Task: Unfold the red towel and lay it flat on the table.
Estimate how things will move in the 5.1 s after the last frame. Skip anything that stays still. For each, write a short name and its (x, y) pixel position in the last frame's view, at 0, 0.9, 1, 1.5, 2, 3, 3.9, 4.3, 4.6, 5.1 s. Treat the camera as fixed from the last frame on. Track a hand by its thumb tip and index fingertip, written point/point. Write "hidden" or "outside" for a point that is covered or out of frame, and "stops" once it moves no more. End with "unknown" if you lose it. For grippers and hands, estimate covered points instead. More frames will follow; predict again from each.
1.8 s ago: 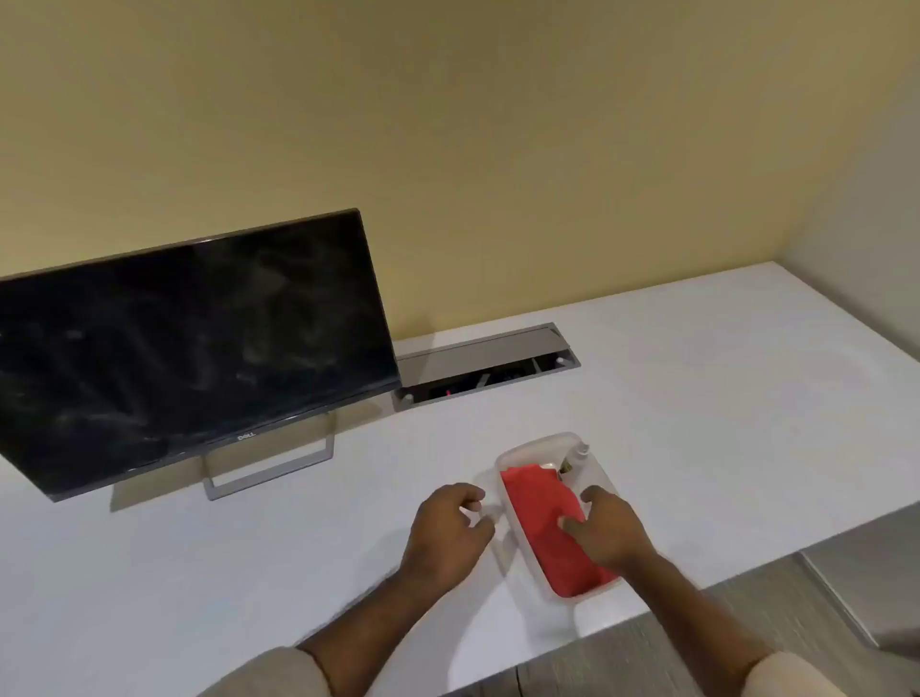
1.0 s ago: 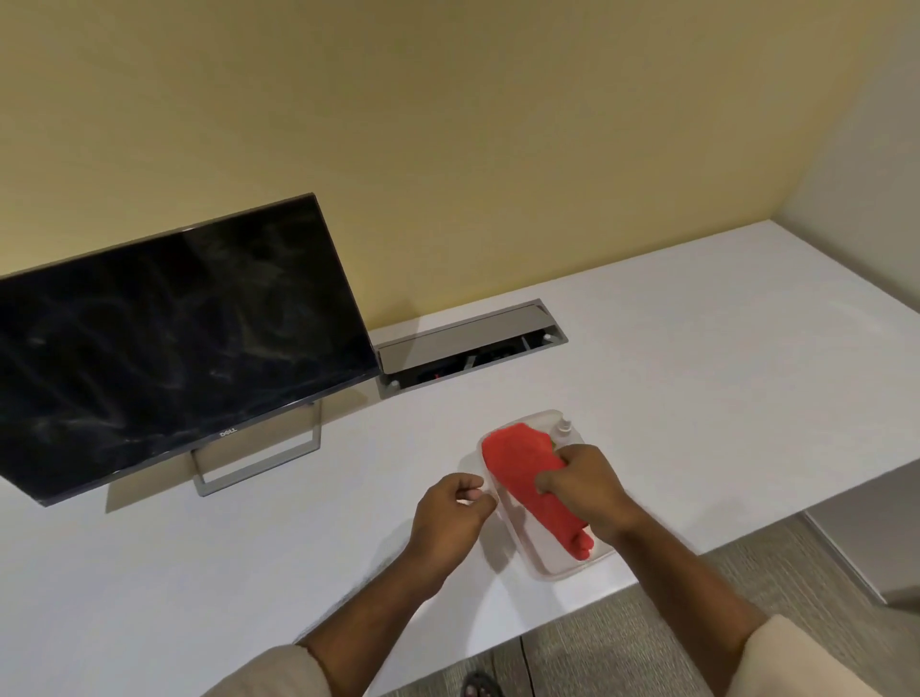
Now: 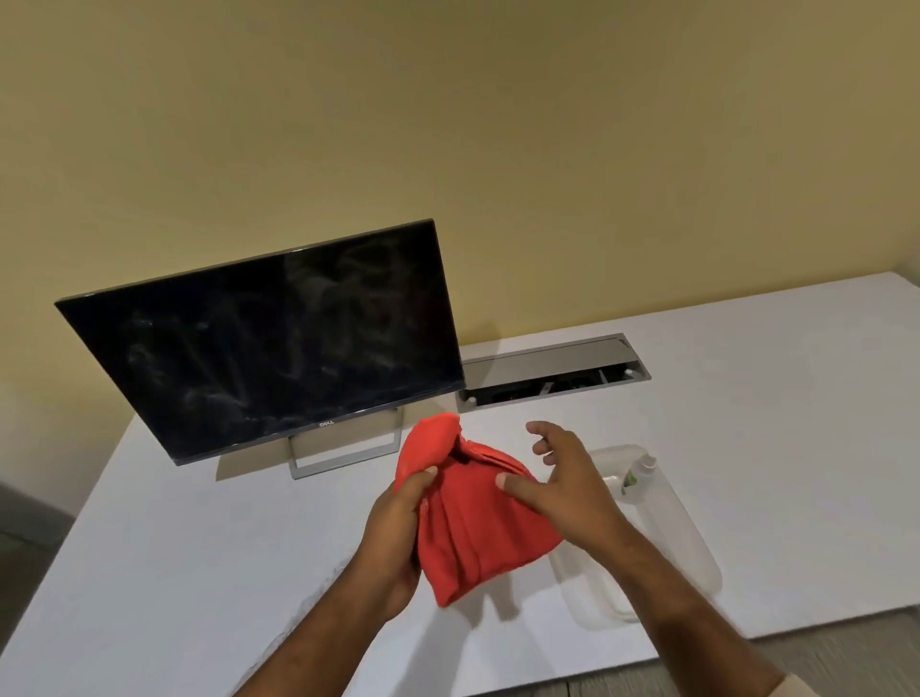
red towel: (474, 510) (321, 486) (315, 474) (373, 465) (360, 510) (368, 531) (383, 567) (390, 568) (388, 567) (383, 555)
left hand: (437, 467)/(451, 465) (275, 449)/(307, 451) (271, 438)/(300, 444) (279, 453)/(283, 461) (377, 480)/(383, 479) (243, 592)/(260, 567) (284, 574)/(288, 545) (310, 548)/(316, 514) (302, 536)/(308, 526) (300, 526)/(293, 531)
right hand: (499, 477)/(522, 425) (389, 450)/(372, 477) (382, 442)/(357, 465) (375, 424)/(382, 419) (376, 449)/(352, 466) (502, 531)/(498, 502) (484, 524)/(480, 505) (490, 511)/(480, 488) (479, 495)/(482, 495) (480, 465)/(483, 470)

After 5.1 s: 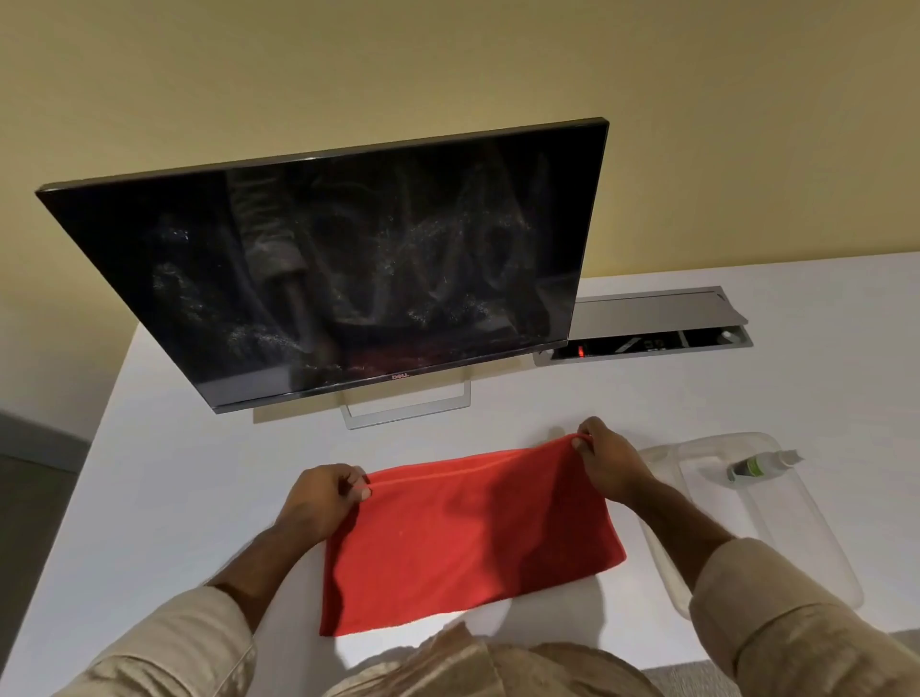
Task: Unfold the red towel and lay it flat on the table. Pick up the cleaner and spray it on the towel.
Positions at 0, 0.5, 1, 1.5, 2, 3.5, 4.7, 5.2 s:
small white spray bottle: (762, 466) (762, 466) (762, 466) (762, 466) (762, 466) (550, 506) (543, 517) (596, 553)
left hand: (368, 490)/(363, 496) (384, 492)/(379, 485) (399, 579)/(345, 507) (402, 571)/(363, 508) (418, 571)/(379, 531) (572, 548)/(552, 504) (542, 597)/(549, 570) (379, 598)/(349, 543)
right hand: (577, 438)/(581, 443) (551, 468)/(558, 444) (535, 572)/(556, 481) (667, 471)/(675, 444) (788, 475)/(795, 457) (596, 461)/(624, 480) (517, 543)/(564, 472) (583, 577)/(584, 514)

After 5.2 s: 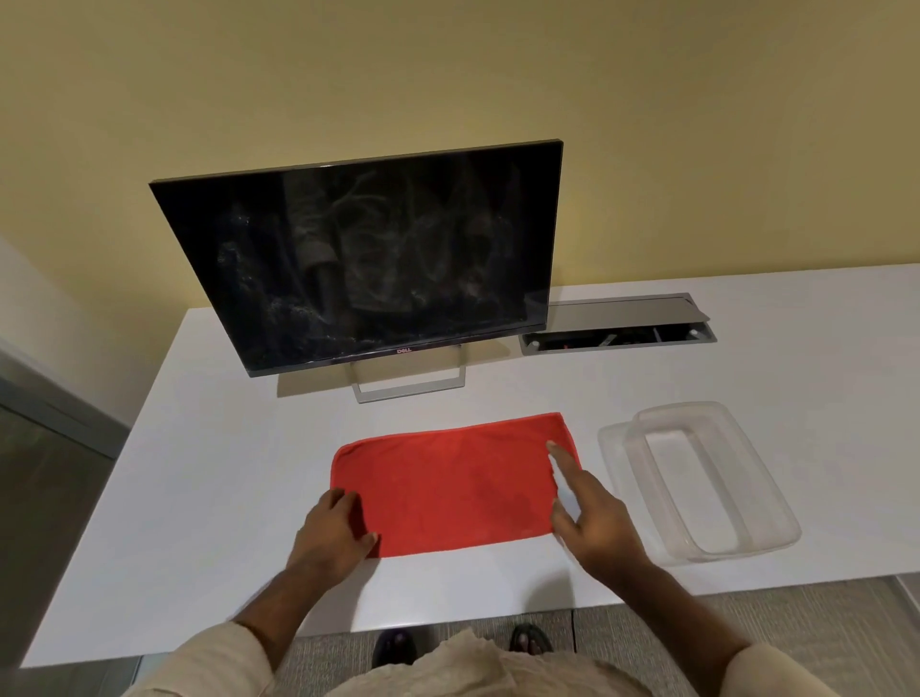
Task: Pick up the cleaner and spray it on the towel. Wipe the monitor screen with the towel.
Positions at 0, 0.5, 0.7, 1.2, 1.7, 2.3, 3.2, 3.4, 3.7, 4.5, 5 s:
small white spray bottle: (565, 489) (575, 517) (559, 488) (530, 476) (582, 517) (565, 474) (605, 362) (606, 362) (608, 364) (605, 371) (605, 371)
left hand: (380, 532)/(355, 490) (374, 542)/(352, 492) (379, 542)/(358, 500) (386, 532)/(361, 480) (399, 520)/(369, 467) (394, 520)/(374, 466) (409, 489)/(377, 450) (410, 488)/(377, 449) (411, 487)/(376, 448) (408, 490)/(377, 452) (427, 442)/(438, 426)
right hand: (551, 500)/(550, 443) (563, 526)/(560, 476) (546, 497)/(542, 442) (522, 490)/(515, 439) (567, 528)/(561, 484) (553, 479)/(548, 434) (592, 359)/(600, 345) (595, 362)/(601, 355) (603, 363)/(607, 357) (610, 343)/(632, 326) (507, 504)/(510, 512)

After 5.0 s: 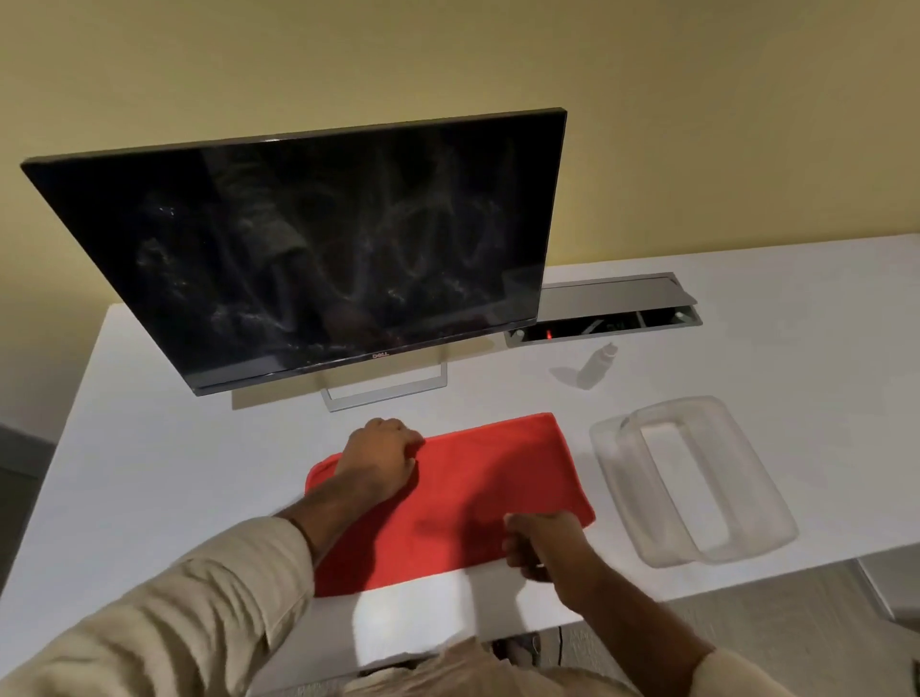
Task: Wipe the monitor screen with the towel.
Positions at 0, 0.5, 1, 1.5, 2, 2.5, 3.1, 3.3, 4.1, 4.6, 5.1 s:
red towel: (448, 500) (449, 502) (452, 502) (460, 480) (471, 437) (482, 428) (496, 418) (500, 408) (451, 307) (294, 204) (255, 214)
left hand: (413, 457)/(423, 436) (428, 462)/(436, 436) (435, 452)/(433, 448) (438, 423)/(430, 426) (435, 394)/(409, 381) (432, 409)/(414, 362) (438, 405)/(425, 410) (474, 400)/(463, 409) (326, 394)/(323, 403) (18, 200)/(16, 183) (35, 166)/(56, 152)
right hand: (507, 524)/(510, 533) (465, 544)/(476, 568) (464, 561)/(463, 563) (527, 496)/(544, 488) (538, 449)/(542, 410) (550, 426)/(541, 429) (569, 384)/(590, 382) (575, 385)/(563, 379) (483, 297)/(478, 265) (272, 219)/(266, 203) (175, 224)/(199, 197)

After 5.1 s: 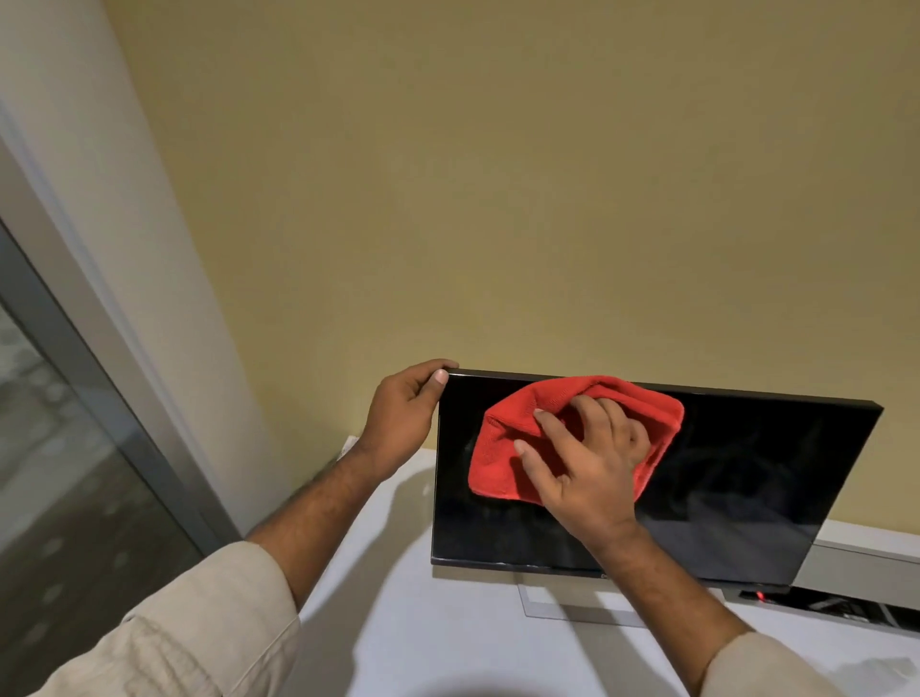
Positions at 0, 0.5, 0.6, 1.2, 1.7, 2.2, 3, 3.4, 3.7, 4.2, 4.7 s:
red towel: (572, 434) (559, 427) (540, 433) (512, 426) (520, 422) (534, 474) (508, 481) (509, 571) (526, 575) (511, 574) (535, 567)
left hand: (442, 373)/(460, 367) (441, 371)/(466, 362) (441, 370)/(463, 361) (441, 375)/(458, 366) (441, 378)/(458, 370) (439, 375)/(457, 368) (439, 377)/(457, 369) (436, 381)/(455, 372) (435, 379)/(453, 372) (434, 379)/(453, 373) (519, 400)/(526, 374)
right hand: (525, 436)/(542, 416) (498, 433)/(522, 393) (500, 439)/(501, 397) (484, 434)/(466, 391) (494, 427)/(475, 380) (519, 485)/(487, 449) (490, 495)/(465, 451) (487, 595)/(457, 561) (506, 596)/(474, 563) (489, 610)/(455, 565) (499, 608)/(477, 563)

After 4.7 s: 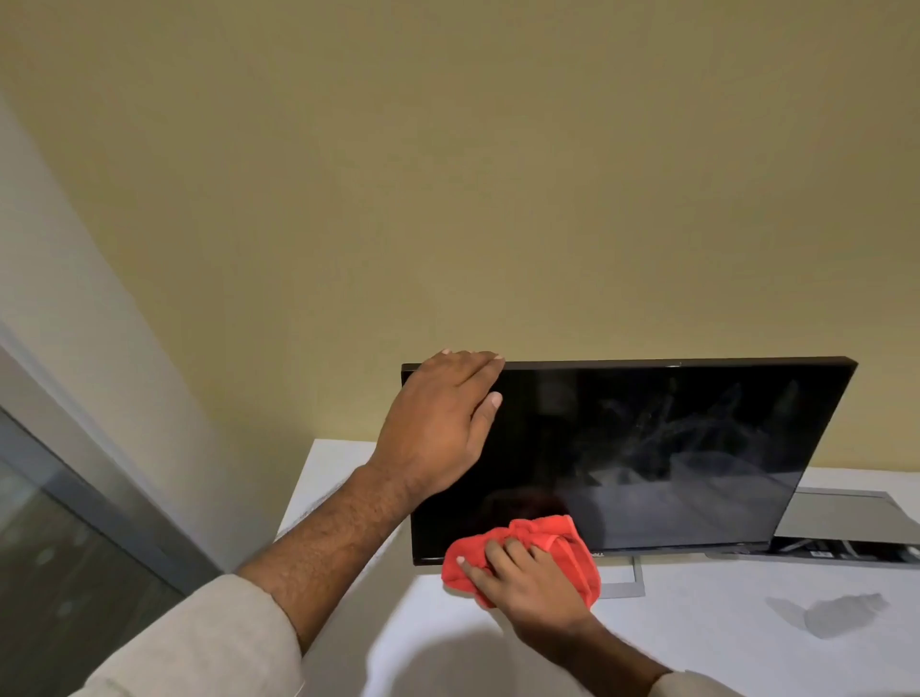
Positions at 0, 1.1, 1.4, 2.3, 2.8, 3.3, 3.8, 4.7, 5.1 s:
red towel: (523, 558) (514, 555) (516, 502) (641, 427) (528, 523) (529, 426) (586, 487) (576, 558) (565, 566)
left hand: (491, 393)/(496, 363) (464, 417)/(496, 364) (444, 415)/(496, 360) (450, 405)/(500, 359) (435, 404)/(494, 360) (440, 400)/(493, 354) (440, 403)/(496, 359) (464, 423)/(496, 360) (461, 424)/(496, 362)
right hand: (490, 606)/(463, 563) (482, 607)/(454, 567) (498, 528)/(466, 490) (643, 412)/(654, 372) (524, 568)/(473, 505) (500, 447)/(484, 384) (569, 508)/(526, 464) (551, 609)/(520, 549) (541, 605)/(510, 556)

